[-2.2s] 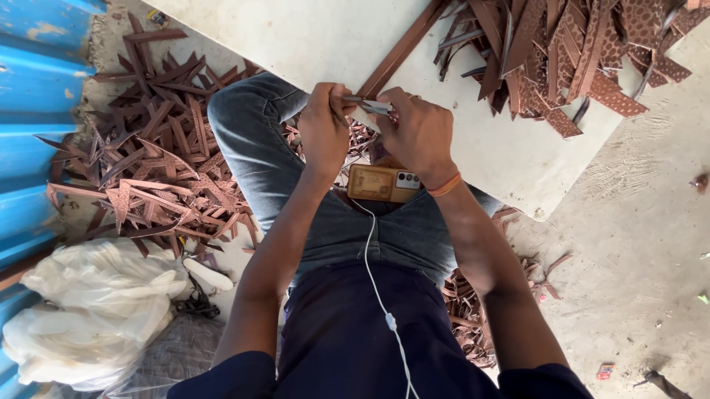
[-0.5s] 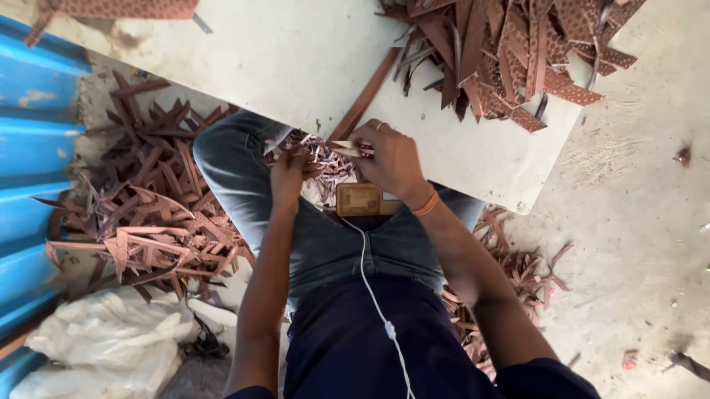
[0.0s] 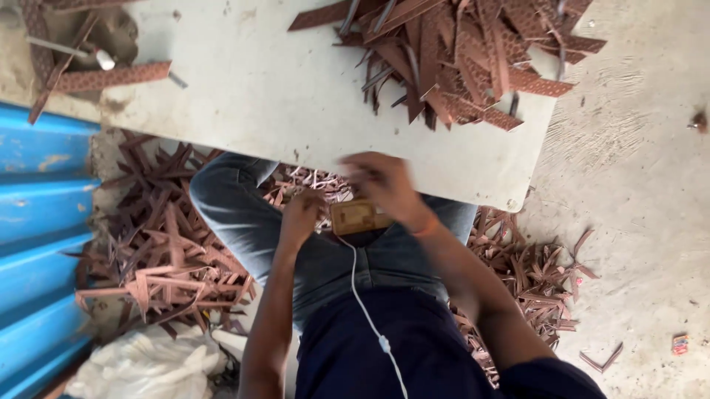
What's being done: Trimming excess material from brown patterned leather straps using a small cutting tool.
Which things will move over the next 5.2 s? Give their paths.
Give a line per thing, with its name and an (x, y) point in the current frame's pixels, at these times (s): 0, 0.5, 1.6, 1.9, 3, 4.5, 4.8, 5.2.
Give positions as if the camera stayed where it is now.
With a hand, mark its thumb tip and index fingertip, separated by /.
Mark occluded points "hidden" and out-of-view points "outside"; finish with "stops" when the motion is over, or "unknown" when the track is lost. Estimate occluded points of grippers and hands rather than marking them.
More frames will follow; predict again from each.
small thread snips with red handle: (368, 175) (463, 151) (417, 154) (334, 107) (321, 135) (319, 137) (323, 140) (314, 139)
left hand: (318, 198)/(323, 196) outside (304, 130)/(295, 115) (298, 134)/(292, 119) (306, 140)/(303, 129) (304, 146)/(303, 134) (295, 139)/(297, 132) (295, 142)/(296, 134)
right hand: (365, 175)/(346, 163) (449, 140)/(435, 141) (404, 141)/(394, 142) (332, 107)/(323, 91) (320, 139)/(321, 126) (319, 136)/(321, 131) (317, 139)/(317, 128) (316, 143)/(315, 132)

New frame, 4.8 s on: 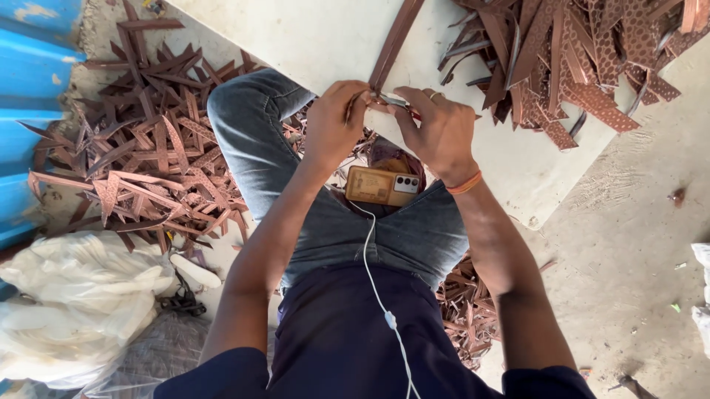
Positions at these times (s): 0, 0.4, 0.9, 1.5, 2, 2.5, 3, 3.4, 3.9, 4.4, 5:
small thread snips with red handle: (399, 105) (390, 101) (394, 97) (386, 93) (399, 103) (387, 101) stops
left hand: (364, 93)/(367, 86) (363, 96)/(366, 88) (354, 86)/(361, 83) (363, 113)/(368, 92) (359, 94)/(358, 91) (357, 92)/(363, 91) (356, 99)/(362, 88) (355, 108)/(363, 90) (358, 105)/(364, 93) (353, 88)/(351, 94) (345, 82)/(347, 90)

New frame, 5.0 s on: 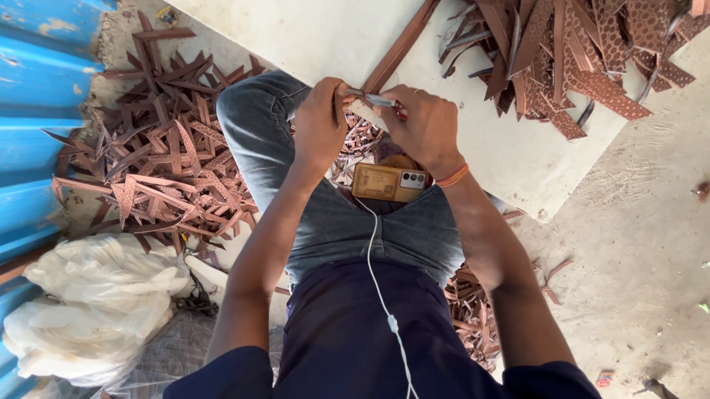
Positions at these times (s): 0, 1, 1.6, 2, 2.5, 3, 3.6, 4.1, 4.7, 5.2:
small thread snips with red handle: (384, 102) (378, 96) (373, 97) (390, 124) (389, 171) (544, 161) (543, 157) (538, 154) (539, 153) (463, 159)
brown V-shaped leather strap: (371, 88) (365, 88) (365, 88) (364, 110) (204, 177) hidden hidden hidden hidden hidden
brown V-shaped leather strap: hidden hidden hidden hidden hidden hidden hidden outside (455, 39) (385, 63)
brown V-shaped leather strap with gray piping: hidden hidden hidden hidden outside outside outside outside (470, 22) (441, 46)
thin dark leather offcut strip: hidden hidden (333, 94) (268, 134) (306, 133) hidden hidden hidden hidden hidden
left hand: (342, 82)/(344, 90) (342, 93)/(341, 94) (327, 88)/(320, 86) (276, 127)/(294, 137) (324, 139)/(330, 143) (395, 137)/(392, 137) (505, 18)/(482, 10) (505, 10)/outside (459, 41)/(432, 45) (376, 67)/(370, 69)
right hand: (376, 105)/(388, 97) (370, 100)/(386, 93) (365, 101)/(380, 95) (381, 133)/(396, 111) (376, 172)/(366, 144) (538, 148)/(514, 143) (537, 146)/(513, 142) (534, 142)/(511, 138) (532, 142)/(508, 137) (460, 148)/(465, 142)

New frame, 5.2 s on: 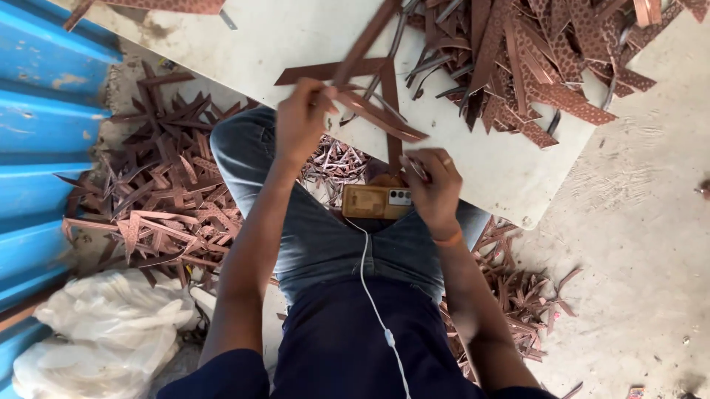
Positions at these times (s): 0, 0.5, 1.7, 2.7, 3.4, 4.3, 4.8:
small thread snips with red handle: (415, 168) (392, 136) (370, 123) (373, 122) (370, 119) stops
brown V-shaped leather strap: (337, 89) (221, 148) (347, 97) (353, 104) stops
brown V-shaped leather strap with gray piping: (385, 69) (337, 84) hidden hidden hidden hidden hidden
left hand: (328, 92)/(326, 94) (215, 154)/(231, 141) (345, 114)/(345, 100) (348, 119)/(352, 109) (345, 106)/(347, 106) (345, 112)/(345, 109) (337, 110)/(339, 107)
right hand: (411, 159)/(415, 152) (381, 133)/(389, 123) (356, 124)/(355, 121) (366, 123)/(370, 115) (370, 120)/(372, 110) (364, 121)/(365, 113) (360, 122)/(366, 113)

